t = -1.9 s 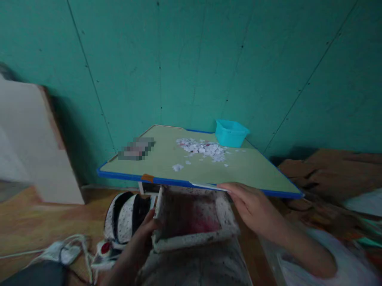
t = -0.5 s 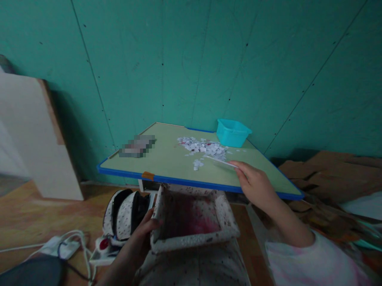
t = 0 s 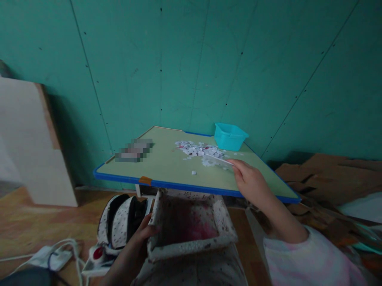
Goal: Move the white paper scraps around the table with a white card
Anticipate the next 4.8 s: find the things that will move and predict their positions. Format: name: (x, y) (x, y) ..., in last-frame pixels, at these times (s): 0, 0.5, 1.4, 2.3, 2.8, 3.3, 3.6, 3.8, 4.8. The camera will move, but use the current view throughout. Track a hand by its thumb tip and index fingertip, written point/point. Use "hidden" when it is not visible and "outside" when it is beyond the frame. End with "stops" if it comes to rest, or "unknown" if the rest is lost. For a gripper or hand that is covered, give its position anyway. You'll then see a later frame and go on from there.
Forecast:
white card: (219, 160) (200, 160) (196, 163) (211, 164) (197, 172) (198, 175) (196, 184) (197, 185) (183, 143)
fabric-lined wicker basket: (190, 225) (190, 226) hidden (189, 223) (185, 222) (181, 220) (183, 220) (185, 220) (187, 225)
right hand: (235, 170)/(223, 161) (215, 165)/(202, 159) (212, 167)/(199, 162) (225, 173)/(215, 165) (213, 178)/(200, 172) (214, 178)/(201, 173) (216, 187)/(200, 183) (217, 187)/(200, 183) (195, 145)/(186, 140)

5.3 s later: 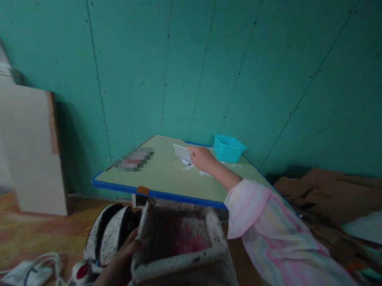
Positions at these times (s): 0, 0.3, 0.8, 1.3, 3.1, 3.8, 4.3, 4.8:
white card: (183, 153) (180, 154) (172, 172) (186, 169) (195, 174) (193, 179) stops
right hand: (193, 154)/(186, 151) (188, 155)/(183, 153) (185, 180)/(177, 177) (200, 175)/(189, 170) (205, 167)/(200, 162) (201, 171)/(195, 166) stops

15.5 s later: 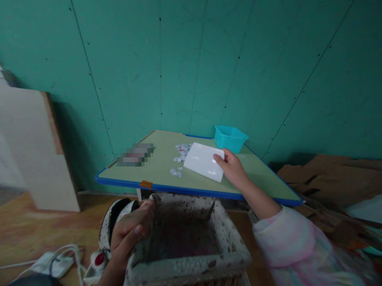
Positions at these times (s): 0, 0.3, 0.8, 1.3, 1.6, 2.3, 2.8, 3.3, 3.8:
white card: (204, 162) (189, 167) (222, 162) (202, 163) (205, 160) (190, 163) (194, 161) (189, 169) (188, 172)
pile of white paper scraps: (181, 155) (181, 155) (181, 155) (185, 152) (201, 149) stops
left hand: (142, 227)/(141, 243) (141, 226)/(138, 246) (140, 224)/(137, 242) (134, 224)/(133, 241) (140, 225)/(139, 245) (144, 221)/(144, 238) (148, 217)/(148, 232) (145, 215)/(149, 232) (148, 214)/(150, 230)
right hand: (214, 156)/(215, 157) (198, 163)/(202, 163) (230, 158)/(233, 158) (210, 158)/(213, 157) (214, 155)/(217, 155) (198, 157)/(200, 155) (201, 156)/(203, 154) (196, 163)/(198, 162) (196, 166)/(198, 165)

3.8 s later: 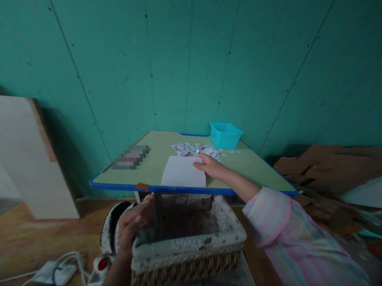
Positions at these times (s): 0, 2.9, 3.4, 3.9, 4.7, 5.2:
white card: (184, 172) (207, 158) (207, 158) (206, 158) (210, 159) (210, 156)
fabric-lined wicker basket: (187, 234) (198, 248) stops
left hand: (142, 217)/(147, 232) (148, 228)/(152, 247) stops
right hand: (191, 164)/(193, 164) (212, 148)/(214, 148) (211, 149)/(213, 149) (211, 150)/(212, 149) (212, 149)/(215, 149) (215, 148)/(218, 148)

